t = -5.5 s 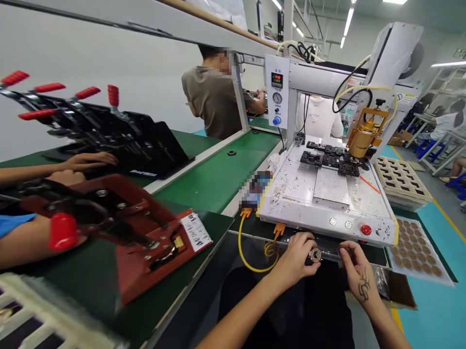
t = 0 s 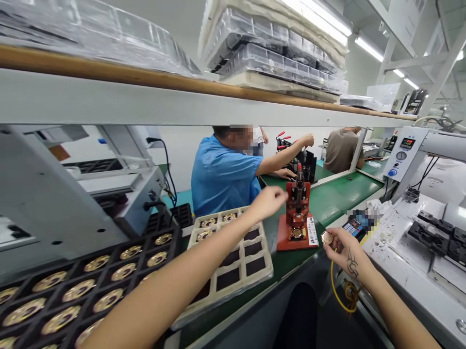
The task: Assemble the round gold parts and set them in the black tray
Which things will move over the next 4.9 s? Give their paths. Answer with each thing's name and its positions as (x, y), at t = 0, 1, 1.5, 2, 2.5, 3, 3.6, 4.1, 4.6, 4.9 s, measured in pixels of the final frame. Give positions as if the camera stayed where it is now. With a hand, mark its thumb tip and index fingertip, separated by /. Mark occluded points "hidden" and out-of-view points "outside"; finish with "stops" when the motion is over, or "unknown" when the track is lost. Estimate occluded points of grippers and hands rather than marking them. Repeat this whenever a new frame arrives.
gold watch case: (327, 238) (295, 232) stops
gold watch case: (297, 233) (259, 226) (267, 232) (287, 246) (315, 262) (329, 270) (367, 260) (375, 278) (380, 281) (383, 282)
round gold disc: (327, 238) (303, 233) (291, 231) hidden hidden hidden hidden hidden hidden hidden
red-handled toggle press lever: (299, 169) (299, 169) (301, 163) (302, 200) stops
left hand: (295, 195)/(289, 200) (261, 232)/(263, 226) (267, 239)/(273, 229) (281, 256)/(291, 240) (312, 274)/(323, 253) (335, 264)/(330, 265) (376, 262)/(359, 263) (379, 275)/(367, 281) (382, 278)/(372, 283) (383, 280)/(374, 284)
right hand: (326, 242)/(323, 233) (293, 233)/(296, 231) (303, 159)/(291, 164) (310, 219)/(300, 209) (321, 257)/(316, 262) (333, 260)/(329, 272) (371, 266)/(360, 260) (382, 278)/(374, 273) (387, 282)/(379, 275) (389, 281)/(381, 276)

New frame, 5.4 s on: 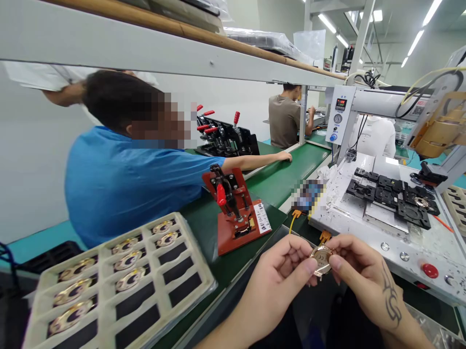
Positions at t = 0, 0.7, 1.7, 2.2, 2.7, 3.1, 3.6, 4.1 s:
gold watch case: (321, 259) (324, 261) (326, 265) (326, 264) (328, 263) stops
left hand: (321, 259)/(314, 263) (323, 262)/(316, 265) (327, 266)/(319, 268) (326, 264)/(317, 267) (329, 265)/(319, 268) (330, 268)/(320, 271) stops
right hand: (329, 257)/(323, 252) (331, 259)/(326, 253) (332, 264)/(326, 259) (334, 266)/(326, 260) (338, 263)/(329, 254) stops

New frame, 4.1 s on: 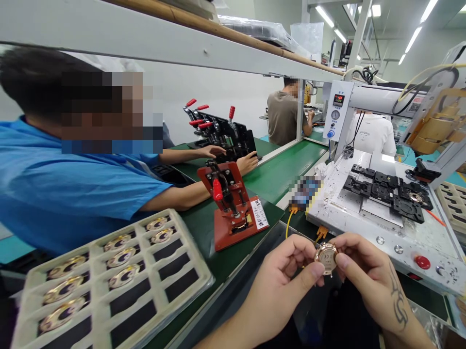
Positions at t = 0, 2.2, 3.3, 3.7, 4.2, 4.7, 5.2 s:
gold watch case: (326, 258) outside hidden hidden hidden hidden hidden
gold watch case: (127, 276) (127, 276) (227, 229) (353, 239) (448, 237) outside (435, 192)
gold watch case: (415, 197) (415, 197) (415, 197) (415, 197) (415, 197) (413, 195) (420, 180)
left hand: (325, 264)/(316, 267) outside (212, 235)/(218, 230) (346, 245)/(346, 250) (428, 243)/(435, 227) (412, 197)/(405, 192) (422, 186)/(417, 181)

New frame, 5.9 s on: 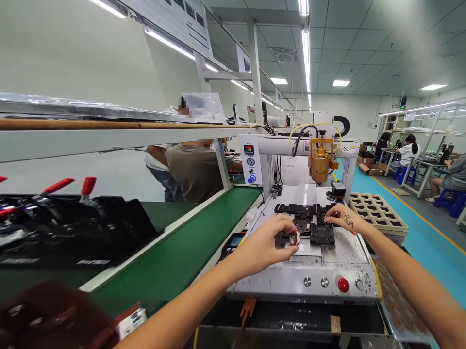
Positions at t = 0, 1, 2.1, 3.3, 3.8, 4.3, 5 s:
gold watch case: (329, 217) (325, 205) stops
gold watch case: (294, 238) outside outside outside outside outside (279, 348)
round gold disc: hidden hidden hidden hidden hidden (329, 281) (353, 254)
left hand: (293, 247)/(296, 239) outside outside outside outside outside outside/(283, 345)
right hand: (325, 218)/(327, 218) (346, 314)/(344, 317) (297, 335)/(292, 327) (299, 328)/(288, 329) (292, 339)/(285, 336) (331, 295)/(324, 290) (293, 323)/(282, 324)

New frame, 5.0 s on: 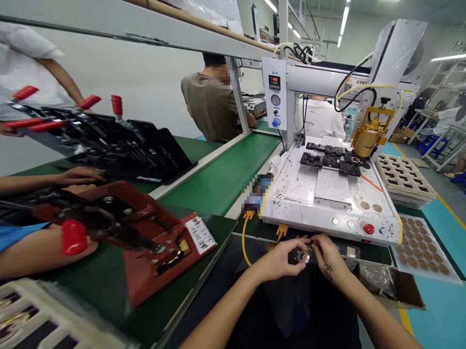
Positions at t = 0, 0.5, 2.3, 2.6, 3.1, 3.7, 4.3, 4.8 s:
gold watch case: (303, 257) (298, 264) (299, 290) (313, 276) (304, 272) (301, 277) stops
round gold disc: hidden hidden hidden (367, 278) (328, 266) (327, 272) (328, 276) (329, 279)
left hand: (303, 269)/(307, 256) (296, 276)/(301, 264) (300, 301)/(303, 284) (318, 286)/(313, 268) (305, 273)/(306, 259) (295, 274)/(304, 262) (296, 273)/(305, 264) (295, 277)/(304, 264)
right hand: (315, 245)/(306, 244) (306, 251)/(301, 249) (367, 258)/(368, 256) (369, 273)/(364, 275) (329, 262)/(327, 263) (329, 265)/(333, 275) (330, 268)/(333, 277) (331, 270)/(335, 281)

